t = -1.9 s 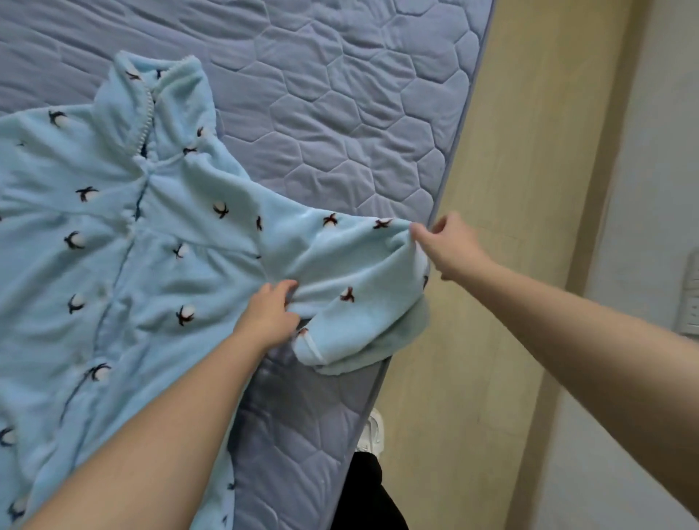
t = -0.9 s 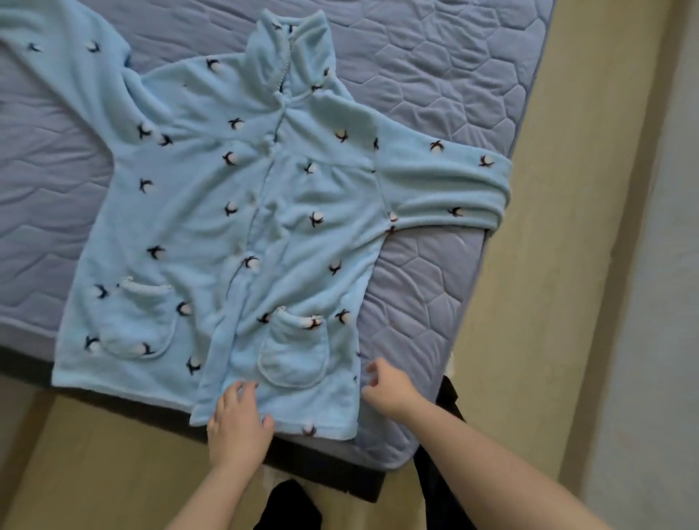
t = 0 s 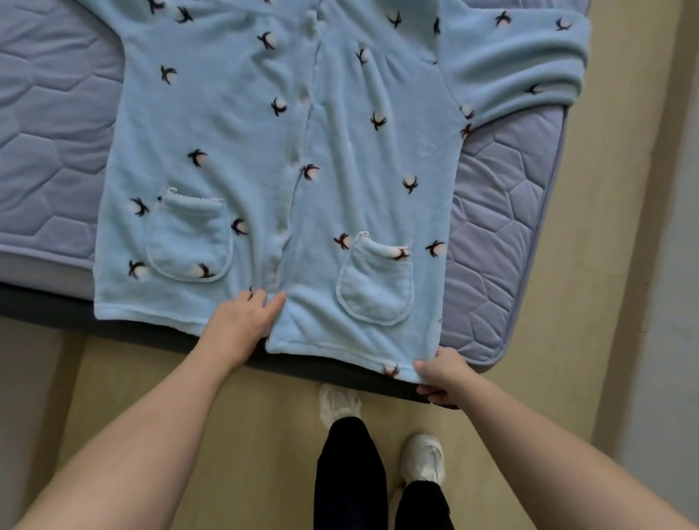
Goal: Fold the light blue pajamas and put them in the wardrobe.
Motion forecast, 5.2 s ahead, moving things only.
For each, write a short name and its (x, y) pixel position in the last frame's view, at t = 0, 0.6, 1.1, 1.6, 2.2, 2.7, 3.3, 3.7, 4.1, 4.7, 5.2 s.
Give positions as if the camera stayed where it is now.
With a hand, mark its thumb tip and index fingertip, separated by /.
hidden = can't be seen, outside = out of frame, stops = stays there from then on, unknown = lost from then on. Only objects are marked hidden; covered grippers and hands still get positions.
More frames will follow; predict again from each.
light blue fleece pajama top: (293, 155) (297, 132) (317, 89) (364, 25) (421, 14) outside outside outside (465, 2) (427, 11) (462, 8)
left hand: (229, 347)/(268, 298) (336, 210)/(336, 204) outside outside (581, 38)/(571, 30) (605, 9)/(595, 14) (616, 8)/(600, 18) (604, 26)/(605, 6) (561, 84)/(523, 70) (536, 15)/(520, 20) (594, 29)/(584, 32)
right hand: (418, 359)/(417, 355) (492, 195)/(490, 201) (533, 34)/(531, 30) (579, 45)/(577, 52) (643, 62)/(646, 76) outside outside outside outside outside/(690, 137) outside

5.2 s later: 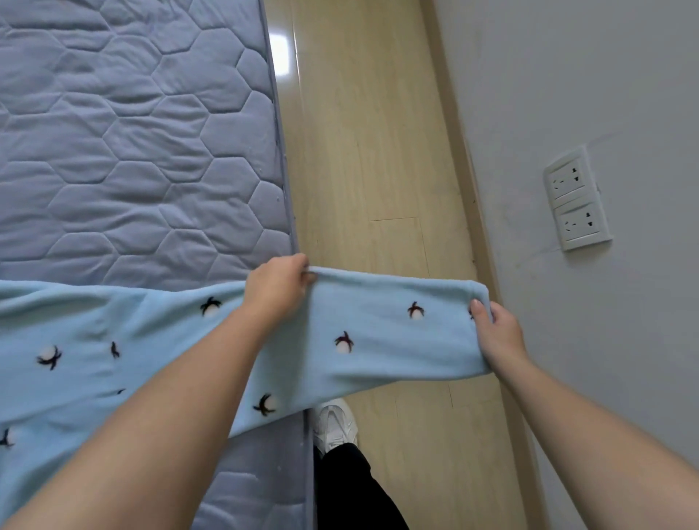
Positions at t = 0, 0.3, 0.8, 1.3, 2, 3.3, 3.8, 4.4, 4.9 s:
light blue fleece pajama top: (71, 393) (82, 400) outside outside outside outside outside outside outside
left hand: (309, 270)/(300, 275) (329, 276)/(330, 261) outside outside (78, 502)/(105, 497) outside outside outside outside
right hand: (473, 303)/(470, 322) (470, 300)/(462, 315) (10, 424)/outside outside (3, 349)/(43, 333) outside outside outside outside

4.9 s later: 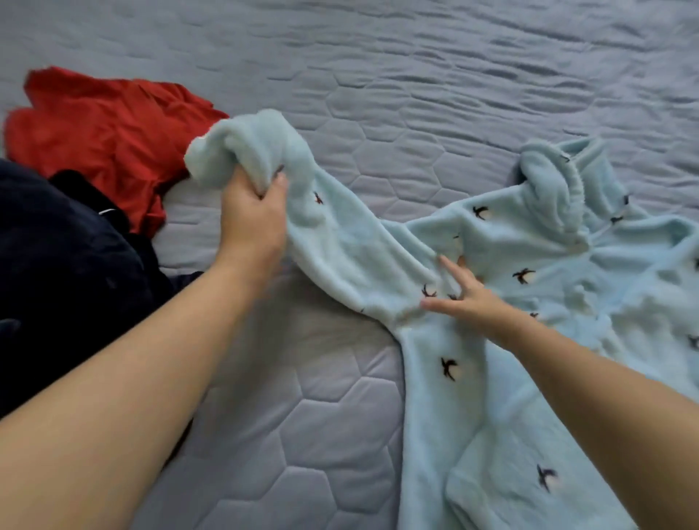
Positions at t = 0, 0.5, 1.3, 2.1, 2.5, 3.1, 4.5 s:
light blue fleece pajama top: (579, 377) (626, 455) (622, 459) (560, 389) (561, 398) (547, 413) (547, 413)
left hand: (282, 170)/(275, 148) outside (468, 417)/(465, 407) (426, 323)/(425, 317) (462, 338)/(449, 331) (540, 490)/(509, 418) outside/(547, 479)
right hand: (415, 299)/(444, 249) outside (587, 332)/(579, 297) (450, 213)/(438, 216) (455, 215)/(455, 234) (645, 377)/(653, 333) outside/(680, 476)

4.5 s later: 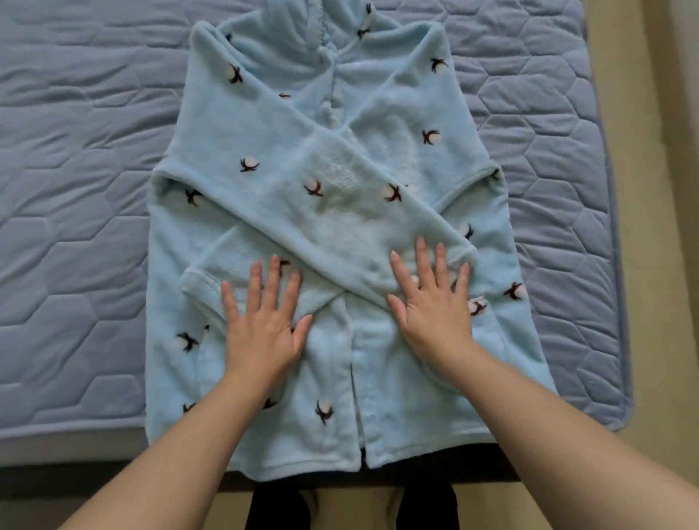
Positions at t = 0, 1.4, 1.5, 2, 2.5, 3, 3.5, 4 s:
light blue fleece pajama top: (341, 240) (333, 362) (336, 427) (325, 351) (323, 214) (328, 304) (322, 357) (322, 352)
left hand: (307, 313)/(292, 272) outside outside outside (175, 288)/(157, 293) (161, 418)/(141, 410) (262, 245)/(246, 184) (283, 234)/(305, 214)
right hand: (391, 291)/(398, 248) outside outside outside (473, 277)/(517, 283) (513, 433)/(517, 412) (389, 231)/(389, 178) (367, 223)/(363, 214)

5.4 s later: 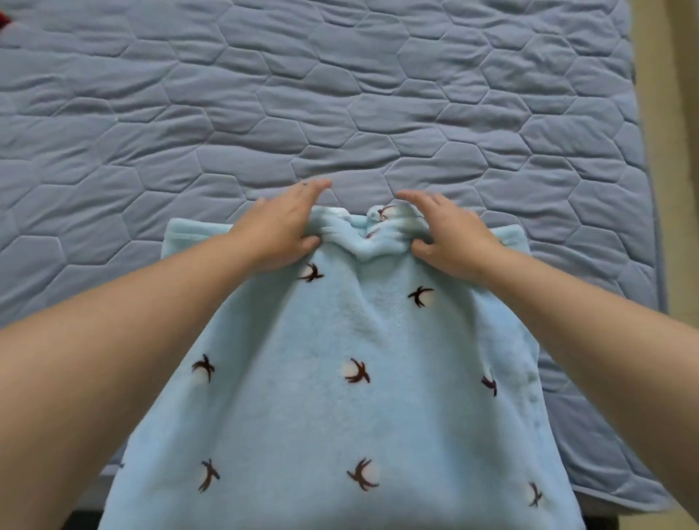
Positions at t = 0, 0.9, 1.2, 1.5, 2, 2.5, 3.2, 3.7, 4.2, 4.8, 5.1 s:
light blue fleece pajama top: (349, 377) (349, 366) (355, 367) (344, 364) (344, 364) (335, 363) (225, 23) (325, 369) (327, 390) (314, 415) (315, 415)
left hand: (319, 231)/(332, 176) (314, 225)/(313, 192) (327, 209)/(325, 182) (315, 345)/(294, 297) (330, 469)/(324, 484) (348, 481)/(349, 463) unknown
right hand: (414, 239)/(394, 192) (418, 232)/(411, 203) (420, 215)/(414, 190) (341, 307)/(333, 257) (336, 280)/(333, 245) (324, 262)/(339, 205) outside (476, 438)/(475, 405) (461, 391)/(454, 364) (456, 384)/(449, 365) (449, 330)/(452, 323)

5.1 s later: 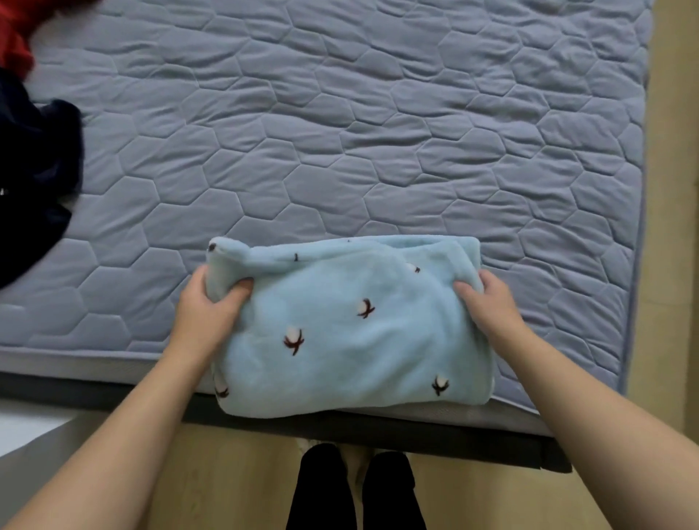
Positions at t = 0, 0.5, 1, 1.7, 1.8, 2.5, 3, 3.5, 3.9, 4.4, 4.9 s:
light blue fleece pajama top: (352, 326) (351, 315) (357, 316) (362, 319) (361, 301) hidden hidden hidden hidden hidden hidden
left hand: (256, 275)/(236, 260) (229, 252)/(197, 232) (306, 297)/(301, 256) (313, 302)/(294, 295) (342, 312)/(294, 286) unknown
right hand: (457, 277)/(460, 273) (408, 291)/(420, 242) (442, 268)/(454, 238) (396, 318)/(405, 275) (368, 333)/(382, 273) unknown

